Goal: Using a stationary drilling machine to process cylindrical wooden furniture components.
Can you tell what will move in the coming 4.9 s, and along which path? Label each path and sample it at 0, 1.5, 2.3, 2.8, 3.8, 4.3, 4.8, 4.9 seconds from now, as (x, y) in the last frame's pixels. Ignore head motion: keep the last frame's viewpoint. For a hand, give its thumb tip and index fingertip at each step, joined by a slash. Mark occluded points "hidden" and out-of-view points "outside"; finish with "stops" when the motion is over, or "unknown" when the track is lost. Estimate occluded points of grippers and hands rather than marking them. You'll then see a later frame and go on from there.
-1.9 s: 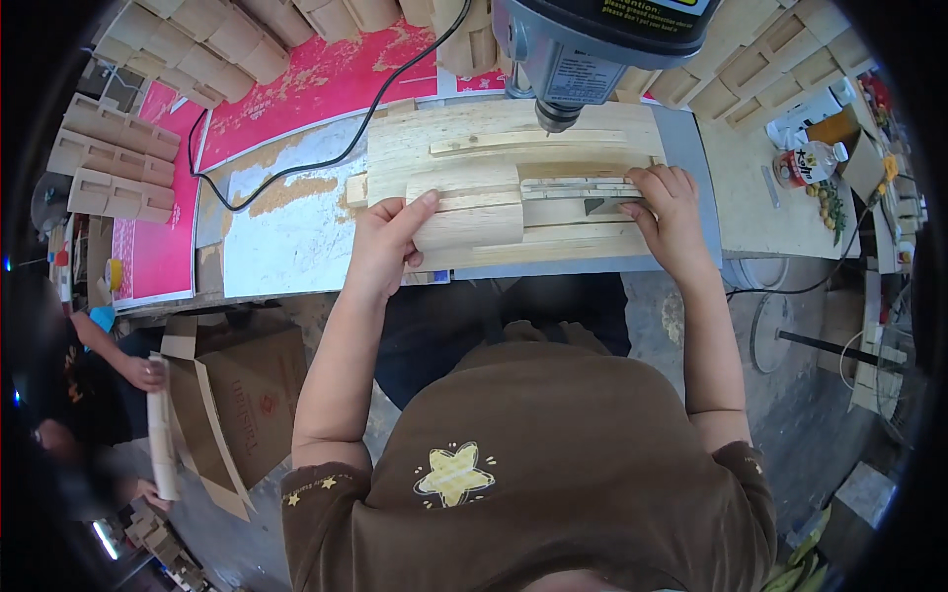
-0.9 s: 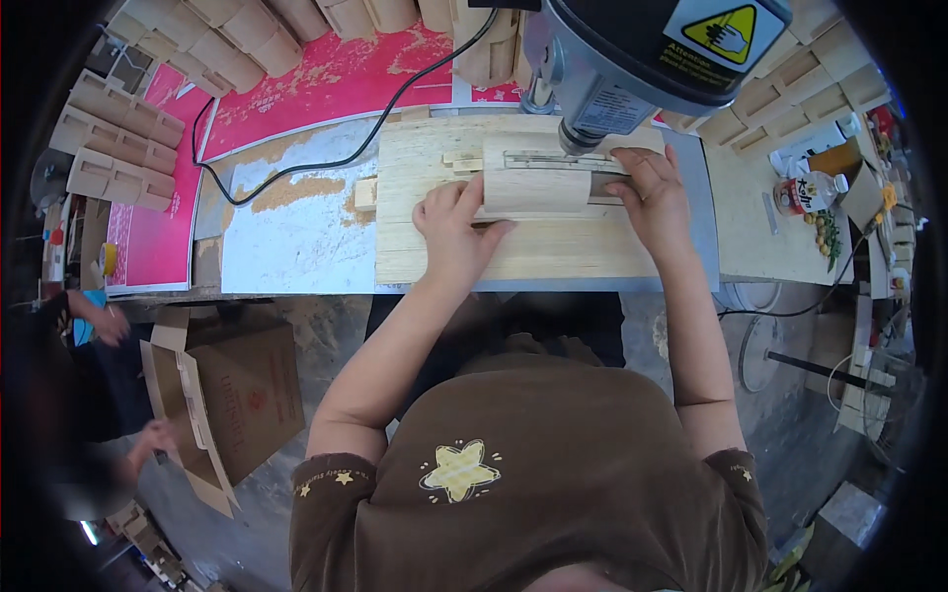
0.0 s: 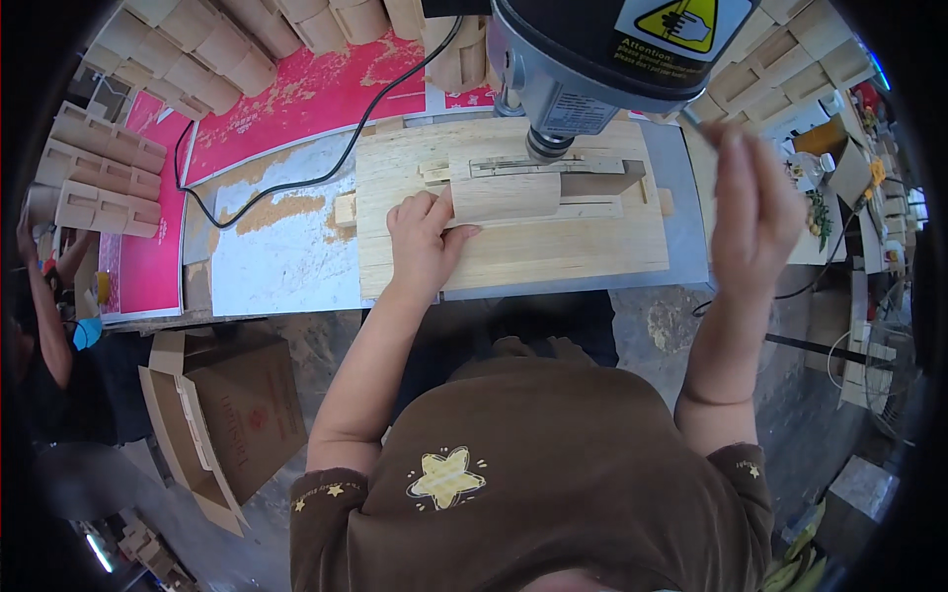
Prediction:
slotted wooden cylinder: (505, 189) (549, 180) (559, 180) (403, 226) (525, 203) (506, 185) (508, 188) (499, 186)
wooden drilling jig with guide bar: (585, 186) (614, 182) (633, 183) (558, 220) (595, 201) (583, 182) (589, 185) (579, 182)
drill press feed lever: (696, 123) (658, 142) hidden hidden hidden hidden (726, 89) (686, 118)
left hand: (474, 231)/(461, 187) (512, 224)/(502, 180) (526, 219)/(507, 184) (390, 245)/(376, 229) (502, 256)/(482, 210) (474, 232)/(460, 195) stops
right hand: (720, 136)/(709, 131) (641, 188)/(638, 173) (664, 128)/(663, 95) (622, 214)/(629, 188) (610, 200)/(612, 149) (693, 95)/(718, 43) (744, 71)/(736, 57) (713, 137)/(706, 119)

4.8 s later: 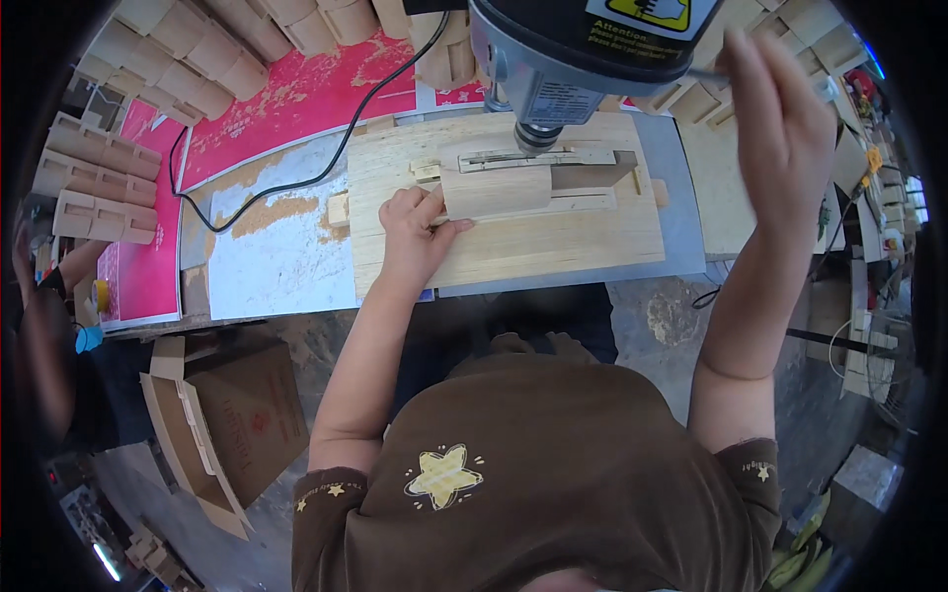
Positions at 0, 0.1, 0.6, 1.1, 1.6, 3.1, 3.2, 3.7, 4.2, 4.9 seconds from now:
slotted wooden cylinder: (496, 184) (488, 183) (495, 184) (533, 176) (537, 178) (229, 271) (231, 276) (116, 257) (36, 210) hidden
wooden drilling jig with guide bar: (578, 178) (567, 175) (576, 177) (602, 173) (599, 175) (525, 264) (524, 260) (535, 258) (556, 270) (540, 267)
drill press feed lever: (708, 74) (668, 105) (671, 124) (702, 43) (640, 131) hidden hidden hidden hidden hidden
left hand: (465, 228)/(454, 189) (463, 229)/(452, 190) (467, 228)/(455, 191) (501, 221)/(491, 180) (501, 221)/(490, 184) (240, 274)/(215, 265) (247, 277)/(208, 271) (142, 260)/(115, 277) (43, 202)/(33, 235) unknown
right hand: (725, 55)/(717, 42) (696, 123)/(689, 105) (685, 150)/(676, 134) outside/(705, 4) (617, 174)/(617, 158) (604, 262)/(599, 237) (603, 260)/(599, 234) (609, 267)/(610, 243) (619, 282)/(624, 262) (609, 288)/(611, 259)

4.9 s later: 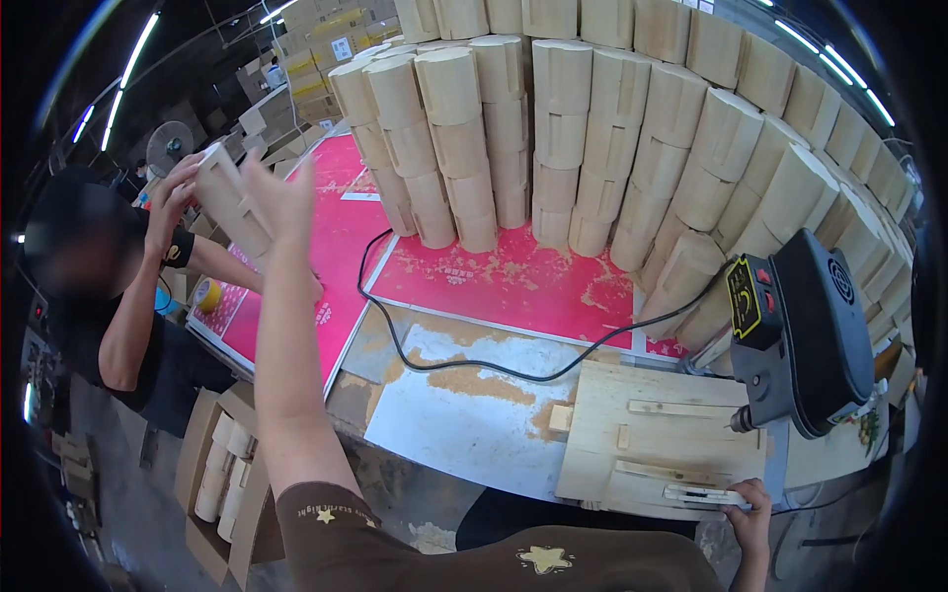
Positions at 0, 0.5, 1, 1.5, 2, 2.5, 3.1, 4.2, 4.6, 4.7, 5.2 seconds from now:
wooden drilling jig with guide bar: (677, 493) (679, 508) (681, 513) (698, 508) (696, 508) (685, 512) (685, 501) (684, 506) (682, 499) (680, 498) (717, 448)
stack of wooden cylinders: (468, 185) (468, 185) (465, 174) (461, 164) (462, 168) (478, 195) (523, 206) (503, 267) (529, 318) stops
slotted wooden cylinder: (449, 86) (449, 86) (449, 86) (448, 95) (450, 103) hidden hidden (488, 170) (513, 179) (513, 179) (631, 256)
left hand: (303, 158)/(250, 148) (472, 144)/(420, 117) (480, 100)/(412, 99) (498, 213)/(447, 208) (493, 213)/(453, 208) (512, 243)/(469, 236) (547, 299)/(497, 279) (551, 337)/(493, 321) (578, 301)/(456, 274) (592, 240)/(450, 202) (677, 315)/(582, 273)
right hand: (720, 512)/(730, 492) (725, 520)/(730, 508) (731, 530)/(736, 518) (747, 517)/(747, 510) (749, 517)/(749, 507) (740, 518)/(745, 507) (738, 512)/(744, 498) (734, 514)/(739, 498) (734, 504)/(737, 488) (735, 499)/(739, 484) (762, 463)/(766, 436)

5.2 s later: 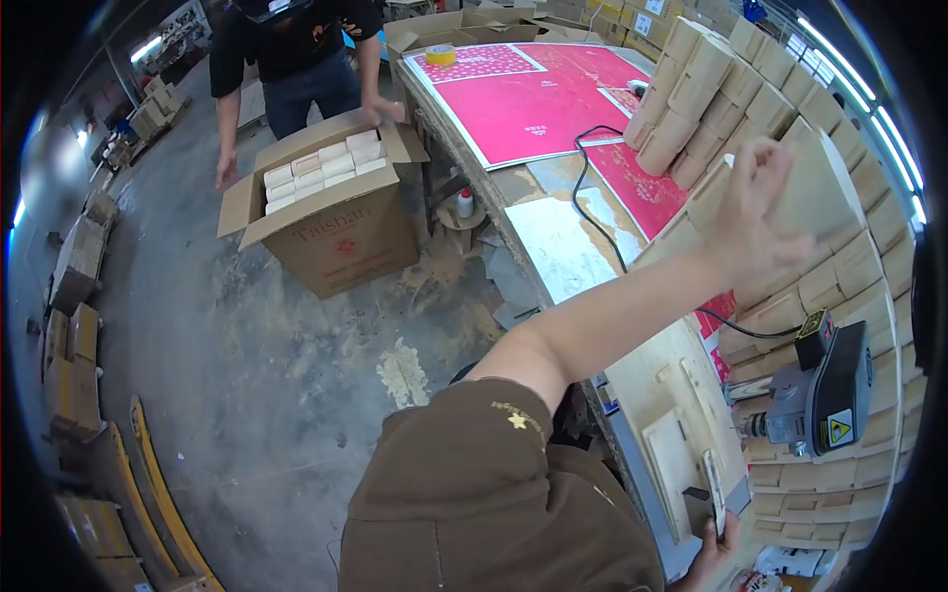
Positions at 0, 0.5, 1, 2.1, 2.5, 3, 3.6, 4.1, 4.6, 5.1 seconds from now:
wooden drilling jig with guide bar: (689, 477) (674, 446) (684, 467) (711, 463) (706, 463) (705, 463) (706, 467) (714, 483) stops
drill press feed lever: hidden hidden hidden hidden hidden (794, 478) (802, 486) (802, 478) (769, 480) hidden
slotted wooden cylinder: (807, 189) (653, 369) (670, 418) (692, 426) (685, 419) (684, 419) (685, 423) (694, 444) stops
left hand: (804, 248)/(795, 164) (660, 365)/(668, 348) (697, 396)/(698, 379) (655, 425)/(679, 398) (651, 411)/(673, 395) (652, 412)/(670, 396) (654, 416)/(678, 401) (661, 431)/(686, 418) (662, 432)/(683, 418) (665, 438)/(678, 418)
right hand: (703, 522)/(719, 509) (700, 490)/(714, 477) (696, 486)/(709, 472) (711, 473)/(728, 465) (803, 466)/(824, 458) (799, 492)/(793, 489) (818, 489)/(813, 481) (812, 485)/(805, 479) (748, 489)/(753, 486) (755, 473)/(769, 460)

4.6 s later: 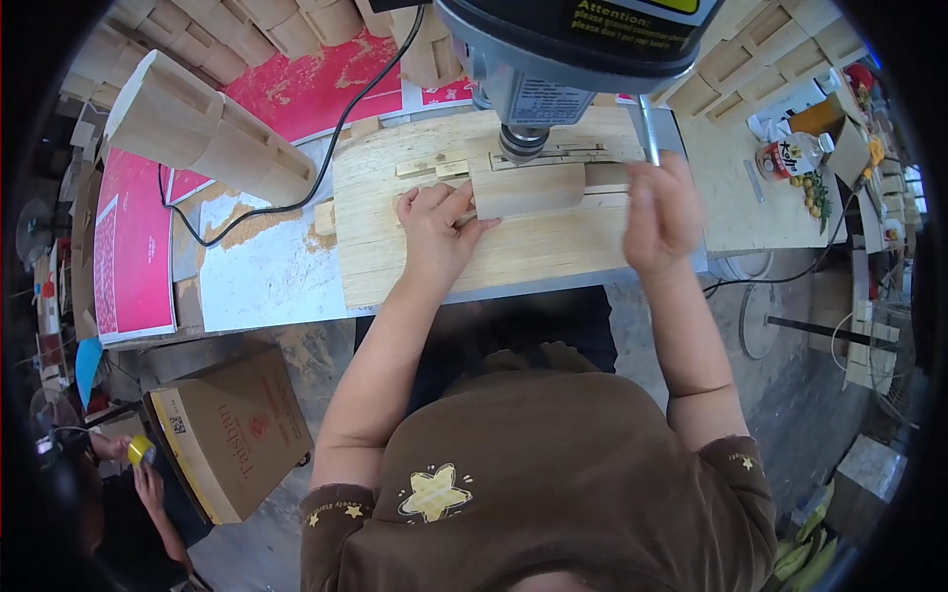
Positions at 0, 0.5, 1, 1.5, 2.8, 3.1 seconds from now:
wooden drilling jig with guide bar: (600, 173) (593, 172) (545, 255) (553, 245) (563, 176) (572, 174)
slotted wooden cylinder: (527, 181) (518, 182) (374, 291) (445, 257) (491, 185) (492, 185)
left hand: (489, 223)/(481, 189) (496, 226)/(475, 198) (362, 333)/(339, 292) (408, 236)/(407, 268) (456, 235)/(439, 189) (457, 234)/(444, 191)
right hand: (636, 176)/(638, 168) (624, 124)/(618, 87) (622, 244)/(626, 221) (613, 235)/(614, 208) (606, 154)/(607, 114) unknown

